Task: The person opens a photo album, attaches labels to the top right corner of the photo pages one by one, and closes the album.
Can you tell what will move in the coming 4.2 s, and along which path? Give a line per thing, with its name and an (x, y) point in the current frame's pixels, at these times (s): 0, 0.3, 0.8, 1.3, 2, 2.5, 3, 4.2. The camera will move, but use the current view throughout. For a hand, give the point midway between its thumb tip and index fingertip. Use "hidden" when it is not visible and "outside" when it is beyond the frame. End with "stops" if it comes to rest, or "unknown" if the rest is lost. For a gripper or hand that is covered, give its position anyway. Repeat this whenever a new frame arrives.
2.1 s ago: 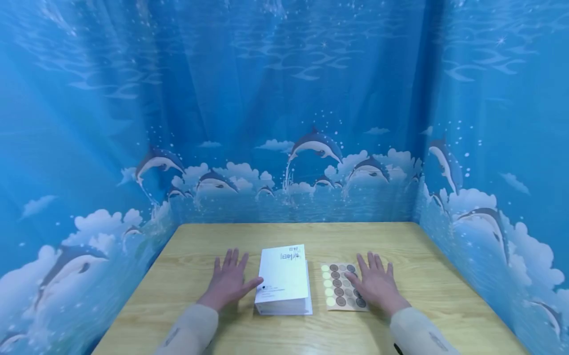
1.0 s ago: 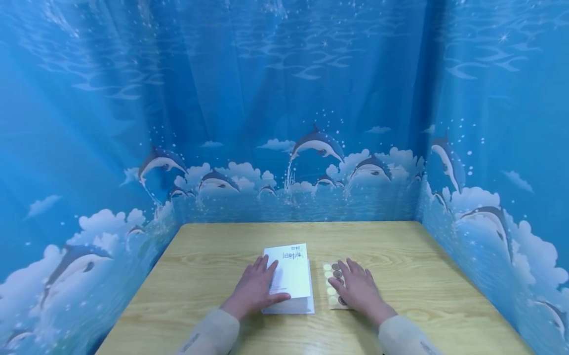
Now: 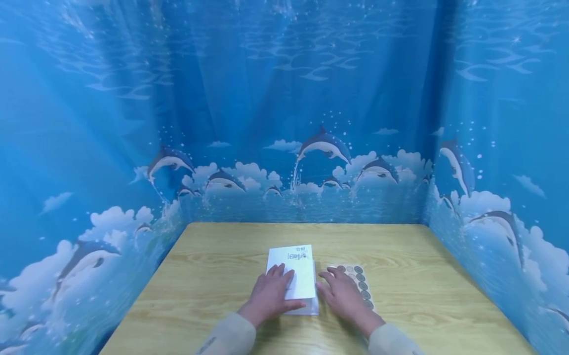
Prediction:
white photo album: (293, 279) (292, 279) (291, 278) (290, 277) (289, 277) (288, 278) (287, 278) (277, 278)
left hand: (298, 289) (297, 290) (295, 286) (292, 283) (286, 279) (279, 276) (271, 274) (243, 263)
right hand: (317, 278) (315, 280) (313, 282) (308, 289) (305, 294) (304, 296) stops

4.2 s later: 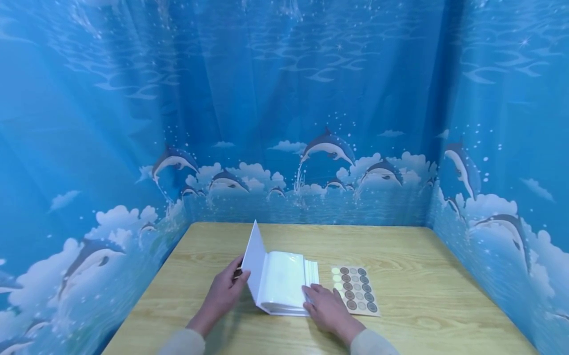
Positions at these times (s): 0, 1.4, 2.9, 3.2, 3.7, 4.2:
white photo album: (281, 279) (270, 281) stops
left hand: (247, 263) (214, 281) (270, 288) (276, 290) stops

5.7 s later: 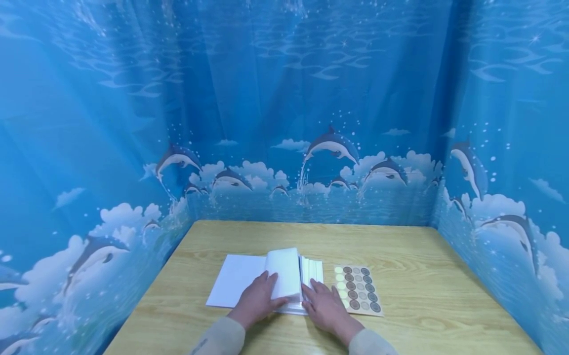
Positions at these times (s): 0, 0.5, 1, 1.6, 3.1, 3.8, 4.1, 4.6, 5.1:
white photo album: (270, 280) (270, 280) (268, 282) (272, 282) (292, 292) (295, 293) (296, 294) (299, 295) (302, 296)
sheet of round stickers: (357, 290) (357, 290) (357, 290) (357, 290) (373, 292) (376, 293) (379, 295) stops
left hand: (281, 288) (276, 286) (263, 271) (239, 268) (244, 303) (246, 305) (248, 307) (247, 311) (257, 290)
right hand: (301, 294) (300, 295) (300, 295) (303, 296) (332, 305) (336, 307) (339, 309) (342, 310) (359, 299)

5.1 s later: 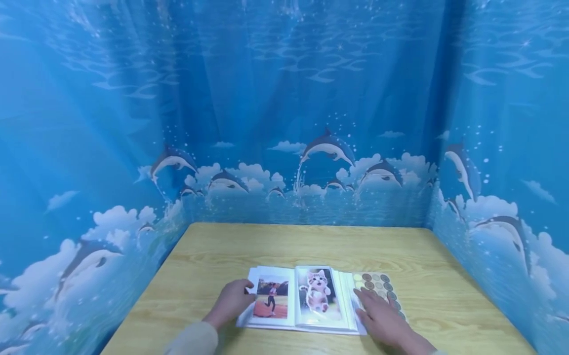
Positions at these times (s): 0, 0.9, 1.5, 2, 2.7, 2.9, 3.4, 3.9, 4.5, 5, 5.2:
sheet of round stickers: (379, 298) (379, 298) (379, 298) (379, 297) (380, 287) (381, 281) (373, 270) (367, 269) (363, 266) stops
round brown sticker: hidden hidden hidden hidden hidden hidden (374, 291) (366, 290) (359, 284) stops
left hand: (253, 293) (344, 283) (362, 297) (366, 300) (377, 288) (374, 280) (367, 273) (353, 275) (349, 275) (355, 283) (355, 282)
right hand: (356, 300) (395, 283) (396, 289) (394, 293) (387, 287) (385, 277) (382, 267) (381, 270) (382, 269) stops

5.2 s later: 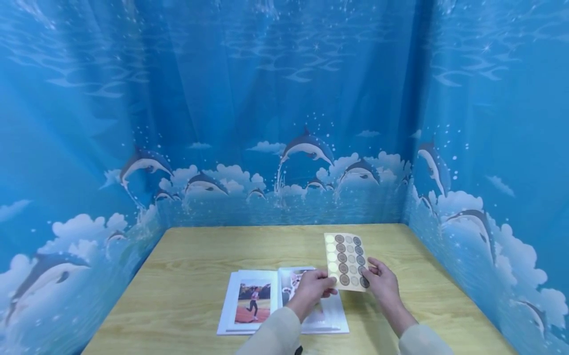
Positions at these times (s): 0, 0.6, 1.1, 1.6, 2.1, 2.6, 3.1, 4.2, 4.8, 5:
sheet of round stickers: (346, 261) (332, 266) (330, 268) (328, 267) (326, 267) (327, 268) (334, 266) (350, 284) (354, 289) (356, 289)
round brown sticker: (344, 280) (341, 279) (339, 278) (339, 280) (339, 280) (341, 280) (345, 278) (360, 276) stops
left hand: (336, 280) (335, 279) (335, 278) (336, 280) (336, 280) (335, 281) (336, 280) (343, 293) (340, 290) (334, 285)
right hand: (366, 266) (345, 272) (339, 280) (340, 281) (339, 282) (341, 282) (345, 280) (362, 276) stops

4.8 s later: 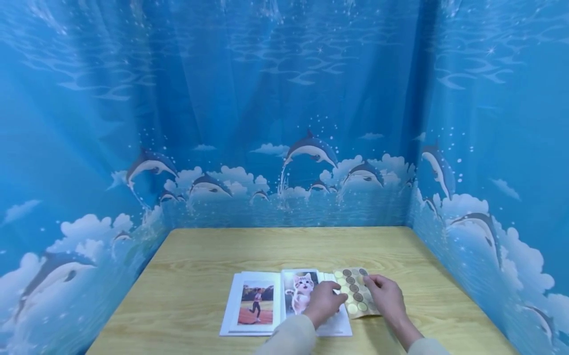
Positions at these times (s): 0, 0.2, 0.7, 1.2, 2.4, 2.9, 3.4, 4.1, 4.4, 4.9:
round brown sticker: (362, 280) (359, 280) (352, 280) (345, 279) (311, 272) (294, 271) (286, 268) (278, 267) stops
left hand: (343, 292) (337, 287) (310, 283) (278, 286) (252, 307) stops
right hand: (364, 279) (362, 280) (355, 280) (349, 280) (313, 271) (296, 269) (287, 268) (279, 266) stops

